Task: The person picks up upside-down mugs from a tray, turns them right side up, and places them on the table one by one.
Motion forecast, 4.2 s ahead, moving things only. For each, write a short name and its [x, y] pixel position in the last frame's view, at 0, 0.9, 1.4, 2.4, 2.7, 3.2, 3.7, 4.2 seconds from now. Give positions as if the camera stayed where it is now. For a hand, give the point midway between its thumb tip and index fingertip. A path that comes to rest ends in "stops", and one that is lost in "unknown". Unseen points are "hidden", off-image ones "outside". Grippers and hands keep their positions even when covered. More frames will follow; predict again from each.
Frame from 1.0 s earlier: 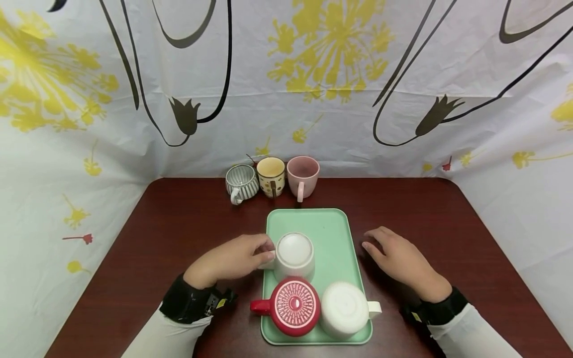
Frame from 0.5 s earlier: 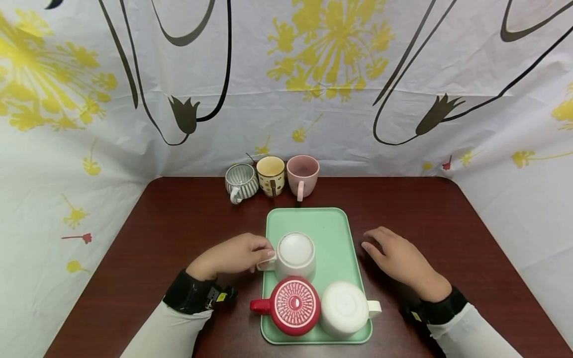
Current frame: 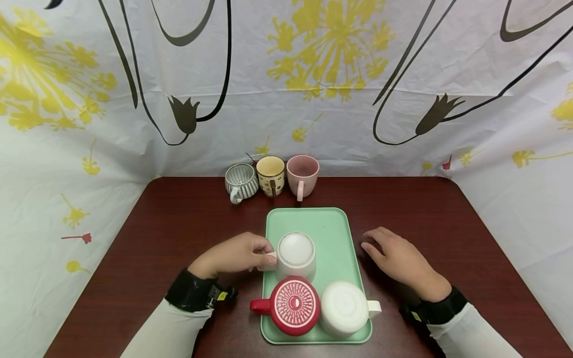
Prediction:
tall white ribbed mug: [295, 257] [298, 245] [299, 223] [300, 199] [306, 194] [321, 167] [315, 167] [318, 177]
left hand: [275, 264] [282, 247] [276, 227] [282, 212] [287, 206] [306, 192] [317, 198] [324, 215]
right hand: [368, 243] [368, 244] [368, 243] [364, 243] [343, 242] [324, 207] [330, 196] [332, 201]

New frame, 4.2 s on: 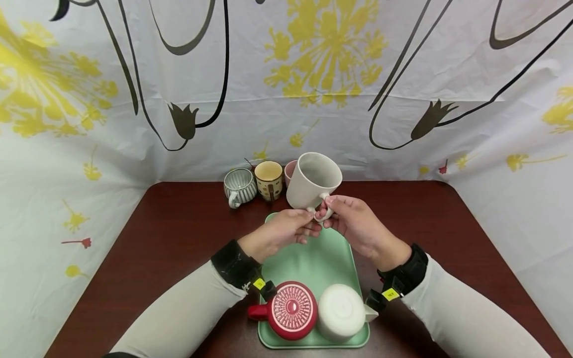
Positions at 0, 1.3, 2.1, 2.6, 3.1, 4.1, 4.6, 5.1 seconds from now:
tall white ribbed mug: [313, 181] [334, 177] [325, 180] stops
left hand: [321, 218] [259, 230] [259, 232] stops
right hand: [327, 205] [342, 189] [336, 191] [337, 193] [357, 195] [374, 313] [377, 320] [377, 319]

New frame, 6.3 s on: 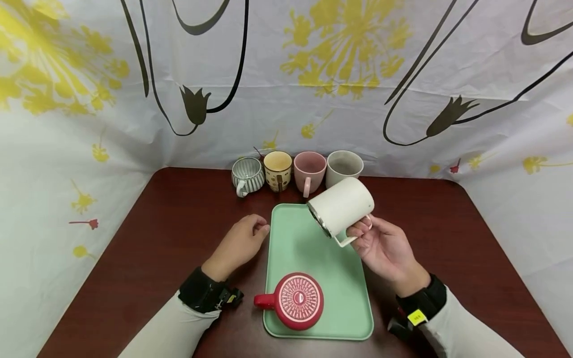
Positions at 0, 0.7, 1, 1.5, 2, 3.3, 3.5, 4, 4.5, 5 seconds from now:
white mug with steel interior: [341, 207] [325, 190] [321, 184] [317, 180] [314, 175] [350, 174] [364, 174] [383, 172] [378, 177] [378, 178]
left hand: [270, 227] [283, 223] [300, 219] [305, 209] [303, 197] [352, 187] [367, 184] [389, 183] [387, 190] [387, 193]
right hand: [372, 220] [351, 206] [346, 202] [339, 201] [325, 202] [368, 256] [372, 263] [383, 268] [387, 271] [386, 276]

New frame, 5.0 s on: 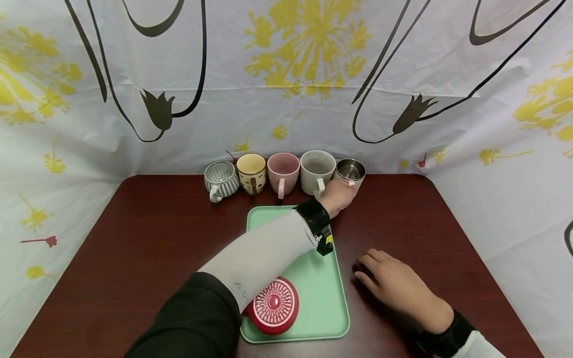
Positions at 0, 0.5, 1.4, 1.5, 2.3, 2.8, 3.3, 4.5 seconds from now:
red mug with patterned base: [273, 305] [273, 305] [273, 305] [273, 305] [273, 305] [273, 305] [274, 305] [283, 293]
left hand: [358, 190] [357, 203] [268, 228] [261, 235] [260, 271] [256, 304] [246, 313] [256, 299]
right hand: [359, 271] [356, 271] [349, 267] [348, 266] [348, 265] [348, 265] stops

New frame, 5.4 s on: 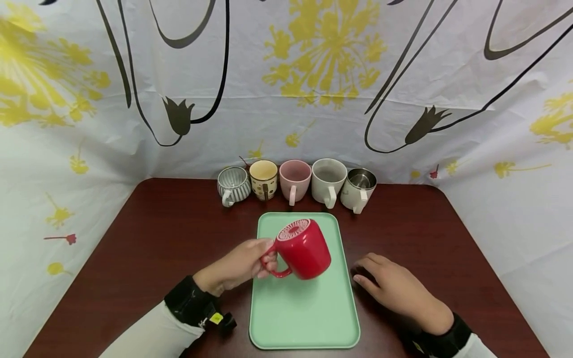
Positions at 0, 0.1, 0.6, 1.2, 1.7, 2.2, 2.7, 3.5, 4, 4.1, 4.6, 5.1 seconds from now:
red mug with patterned base: [304, 249] [305, 241] [308, 220] [313, 223] [318, 214] [320, 215] [312, 221] [335, 213] [388, 197] [397, 195] [395, 194] [387, 194]
left hand: [277, 252] [279, 245] [284, 232] [289, 233] [297, 228] [313, 242] [322, 255] [296, 239] [270, 235] stops
right hand: [358, 277] [358, 276] [357, 276] [341, 276] [320, 253] [327, 244] [328, 245] [354, 236] [403, 217] [409, 213] [407, 204] [399, 205]

